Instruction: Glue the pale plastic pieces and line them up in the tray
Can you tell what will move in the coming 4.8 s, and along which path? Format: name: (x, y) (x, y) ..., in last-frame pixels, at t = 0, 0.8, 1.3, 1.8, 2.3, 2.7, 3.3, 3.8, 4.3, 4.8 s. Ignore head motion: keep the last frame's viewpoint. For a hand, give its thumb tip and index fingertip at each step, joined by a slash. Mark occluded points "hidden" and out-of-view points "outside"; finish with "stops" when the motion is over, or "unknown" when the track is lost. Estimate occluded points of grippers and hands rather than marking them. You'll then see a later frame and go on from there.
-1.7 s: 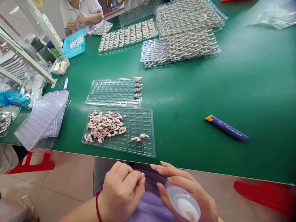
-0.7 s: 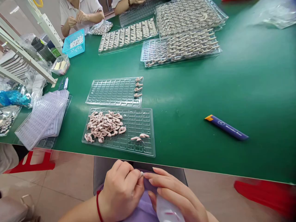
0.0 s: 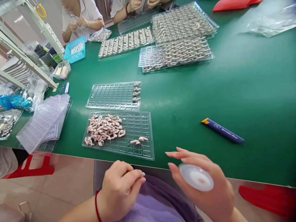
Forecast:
translucent glue bottle: (196, 177) (199, 144) (199, 144) (198, 143) (171, 173) (167, 180) (167, 180) (167, 181) (160, 190) (149, 186)
pale plastic piece: (142, 175) (135, 102) (137, 105) stops
pale plastic piece: (143, 139) (143, 139) (143, 139) (143, 138) (129, 160) (130, 160) (131, 160) (130, 160) (136, 175) (136, 170)
left hand: (139, 173)/(142, 173) (132, 106)/(136, 106) (145, 139)/(138, 138) (142, 140)/(142, 140) (125, 163)/(130, 159) (126, 163)/(131, 159) (126, 163)/(132, 159) (126, 162)/(132, 159) (139, 175)/(138, 178) (141, 170)/(141, 177)
right hand: (171, 164)/(180, 161) (179, 141)/(187, 140) (180, 141)/(188, 138) (179, 144)/(190, 136) (165, 176)/(168, 162) (163, 181)/(159, 167) (162, 181)/(157, 167) (164, 181)/(160, 168) (155, 181)/(150, 172) (152, 174)/(144, 173)

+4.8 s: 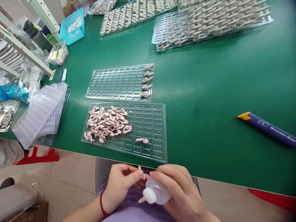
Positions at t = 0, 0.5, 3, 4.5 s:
translucent glue bottle: (156, 192) (156, 192) (231, 151) (175, 191)
pale plastic piece: (141, 172) (141, 172) (136, 97) (136, 97)
pale plastic piece: (142, 141) (142, 141) hidden (130, 163)
left hand: (147, 172)/(146, 179) (145, 171)/(145, 177) (147, 141)/(142, 135) (125, 163)/(131, 162)
right hand: (160, 178)/(151, 177) (157, 178)/(150, 177) (203, 151)/(218, 140) (170, 190)/(165, 173)

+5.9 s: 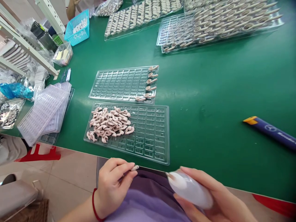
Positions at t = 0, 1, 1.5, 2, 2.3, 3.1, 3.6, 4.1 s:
translucent glue bottle: (191, 189) (157, 193) (158, 191) (185, 201) (193, 190) (214, 149) stops
pale plastic piece: (135, 168) (143, 172) (144, 172) (141, 174) (139, 169) (133, 91) (138, 90) (141, 91)
left hand: (132, 171)/(135, 167) (148, 171)/(148, 178) (149, 171)/(148, 176) (142, 178)/(143, 175) (138, 170)/(139, 168) (128, 92)/(132, 94) (136, 92)/(140, 93) (122, 113)/(118, 114)
right hand: (180, 192)/(180, 172) (163, 181)/(153, 179) (163, 180)/(153, 177) (172, 182)/(174, 181) (172, 180)/(180, 172) (195, 148)/(203, 139) (193, 148)/(201, 139) (197, 148)/(203, 140)

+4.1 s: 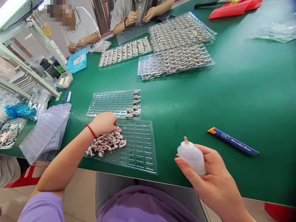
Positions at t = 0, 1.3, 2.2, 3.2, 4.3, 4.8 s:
translucent glue bottle: (191, 158) (168, 185) (165, 200) (171, 202) (149, 202) (148, 199)
pale plastic piece: hidden (130, 177) (127, 174) (127, 175) (135, 184) (135, 183)
left hand: (117, 129)/(114, 130) (136, 182)/(134, 180) (131, 178)/(132, 177) (131, 180)/(131, 178) (140, 184)/(142, 190) (139, 185)/(141, 191)
right hand: (177, 158)/(184, 151) (161, 188)/(160, 170) (162, 200)/(154, 183) (167, 201)/(160, 184) (153, 192)/(142, 185) (154, 192)/(143, 186)

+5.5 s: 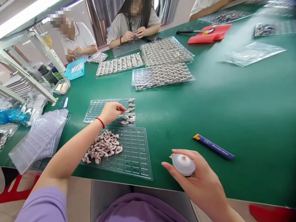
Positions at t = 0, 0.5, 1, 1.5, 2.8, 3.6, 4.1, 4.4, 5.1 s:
translucent glue bottle: (184, 164) (187, 164) (181, 159) (170, 180) (163, 207) (172, 209) (147, 213) (145, 210) (144, 209)
pale plastic piece: hidden hidden hidden (130, 175) (126, 181) (126, 180) (132, 193) (133, 192) (133, 190)
left hand: (123, 112)/(125, 112) (124, 118)/(123, 118) (119, 131)/(115, 134) (131, 186)/(126, 183) (123, 184)/(127, 182) (122, 184)/(127, 183) (134, 194)/(137, 199) (135, 193)/(138, 199) (137, 191)/(137, 196)
right hand: (167, 161)/(172, 154) (169, 161)/(175, 155) (168, 155)/(173, 148) (161, 183)/(158, 164) (160, 207)/(151, 187) (166, 209)/(158, 191) (150, 200)/(141, 196) stops

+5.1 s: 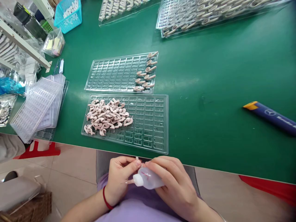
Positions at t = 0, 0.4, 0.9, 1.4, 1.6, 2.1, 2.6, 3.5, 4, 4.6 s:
translucent glue bottle: (149, 178) (182, 179) (210, 143) (211, 141) (211, 141) (211, 142) (214, 142) (160, 163) (176, 174) (172, 180)
pale plastic piece: (138, 161) (135, 164) (137, 124) (138, 64) (138, 65) (140, 66) stops
pale plastic piece: hidden hidden hidden hidden hidden hidden (113, 100) (139, 152) (130, 153) (131, 152)
pair of pale plastic pieces: hidden hidden hidden hidden hidden hidden (111, 99) (144, 136) stops
left hand: (142, 162)/(141, 165) (137, 168)/(138, 164) (136, 125)/(138, 125) (133, 66)/(138, 66) (133, 67)/(138, 66) (118, 105)/(113, 103) (119, 101)/(118, 104) (145, 162)/(146, 155) (125, 156)/(133, 152) (126, 155)/(132, 151)
right hand: (155, 169)/(145, 167) (171, 167)/(171, 163) (186, 139)/(194, 136) (187, 138)/(194, 133) (188, 138)/(194, 133) (186, 139)/(192, 135) (187, 138)/(195, 134) (154, 155)/(149, 151) (170, 177)/(171, 163) (166, 179)/(163, 161)

